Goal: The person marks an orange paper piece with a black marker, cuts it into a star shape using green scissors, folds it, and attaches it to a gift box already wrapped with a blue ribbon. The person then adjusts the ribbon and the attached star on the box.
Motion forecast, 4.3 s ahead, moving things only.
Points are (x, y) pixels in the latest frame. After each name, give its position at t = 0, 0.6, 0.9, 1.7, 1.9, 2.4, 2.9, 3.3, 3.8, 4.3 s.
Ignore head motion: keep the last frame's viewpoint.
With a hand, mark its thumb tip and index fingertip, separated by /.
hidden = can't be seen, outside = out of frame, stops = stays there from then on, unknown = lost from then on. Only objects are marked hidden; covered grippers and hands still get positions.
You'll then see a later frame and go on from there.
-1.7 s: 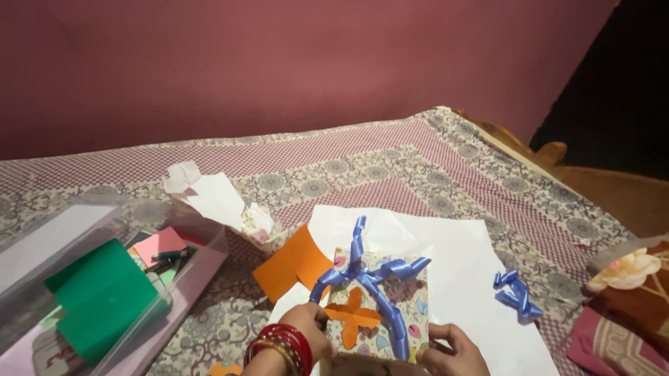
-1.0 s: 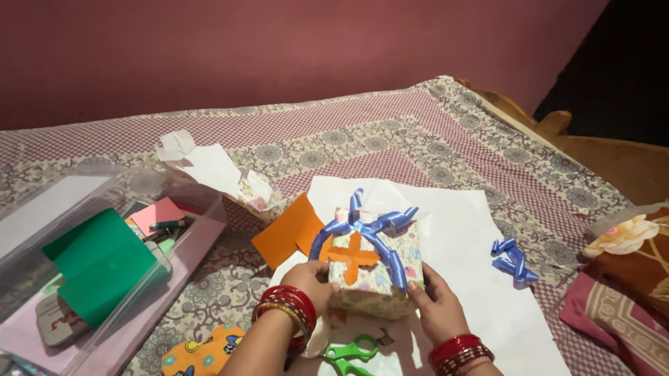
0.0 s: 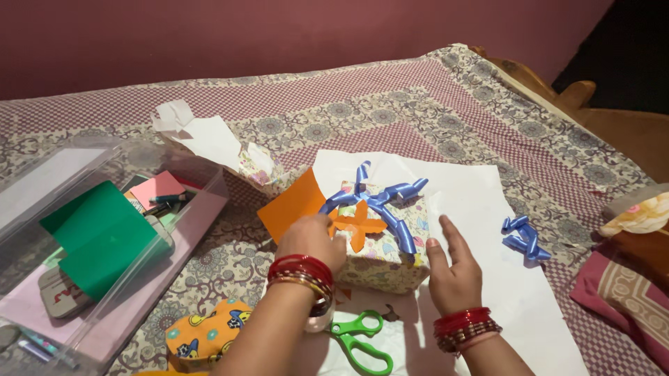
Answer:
left hand: (342, 238)/(329, 222) (385, 249)/(352, 205) (378, 263)/(348, 208) (369, 277)/(348, 208) (364, 278)/(332, 212) (368, 283)/(332, 225) (369, 283)/(330, 224) (371, 285)/(326, 222) (365, 256)/(309, 240) (342, 236)/(317, 244)
right hand: (431, 245)/(443, 220) (393, 246)/(404, 207) (409, 251)/(426, 214) (423, 251)/(424, 234) (423, 251)/(423, 236) (428, 254)/(418, 250) (458, 255)/(432, 258) (428, 256)/(409, 252) (426, 258)/(427, 251) (424, 271)/(434, 269)

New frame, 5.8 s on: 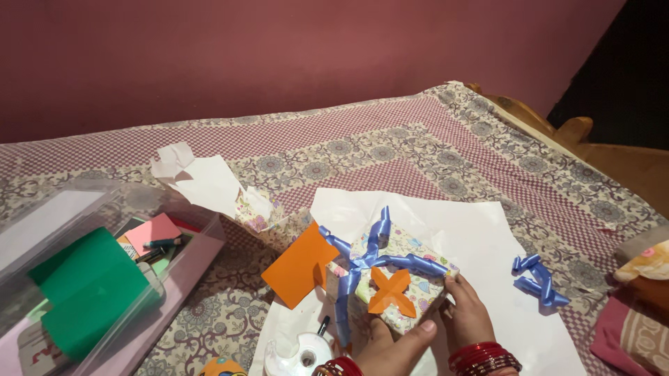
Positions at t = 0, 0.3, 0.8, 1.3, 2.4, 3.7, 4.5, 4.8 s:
floral gift box with blue ribbon and orange star: (390, 282) (392, 283) (398, 284) (402, 284) (405, 294) stops
left hand: (428, 323)/(376, 311) (432, 354)/(368, 315) (362, 280)/(353, 294) (344, 255)/(314, 250) (343, 282)/(352, 299) (352, 302)/(345, 312) (358, 291)/(346, 311) (350, 296)/(346, 311)
right hand: (452, 287)/(445, 276) (442, 301)/(442, 280) (454, 308)/(455, 290) (445, 299)/(439, 299) (472, 293)/(442, 281) (456, 290)/(447, 287) (458, 294)/(445, 292) (458, 296)/(445, 292)

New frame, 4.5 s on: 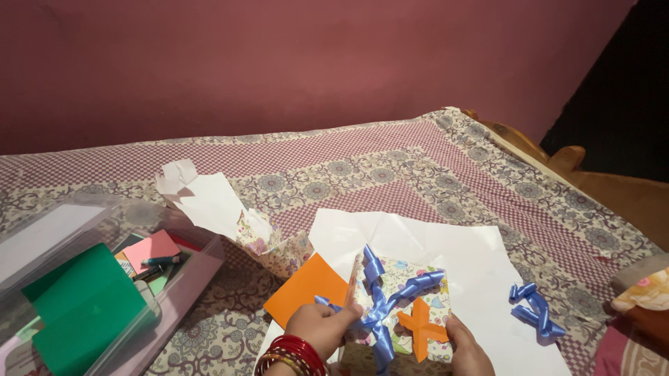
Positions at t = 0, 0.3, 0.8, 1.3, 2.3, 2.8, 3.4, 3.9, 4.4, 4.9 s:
white tape dispenser with clear tape: hidden hidden hidden hidden hidden hidden hidden hidden (381, 347) (404, 303)
left hand: (357, 313)/(344, 333) (349, 317)/(344, 333) (351, 328)/(348, 335) (359, 353)/(362, 336) (360, 360)/(354, 340) (363, 364)/(359, 338) (356, 368)/(348, 341) (362, 374)/(346, 346) (382, 369)/(361, 338) (409, 317)/(370, 264)
right hand: (456, 317)/(443, 314) (456, 318)/(443, 314) (444, 343)/(453, 327) (443, 339)/(450, 318) (429, 321)/(426, 316) (415, 322)/(427, 319) (419, 319)/(454, 310) (425, 319)/(450, 313) (427, 319)/(438, 303) (434, 310)/(427, 295)

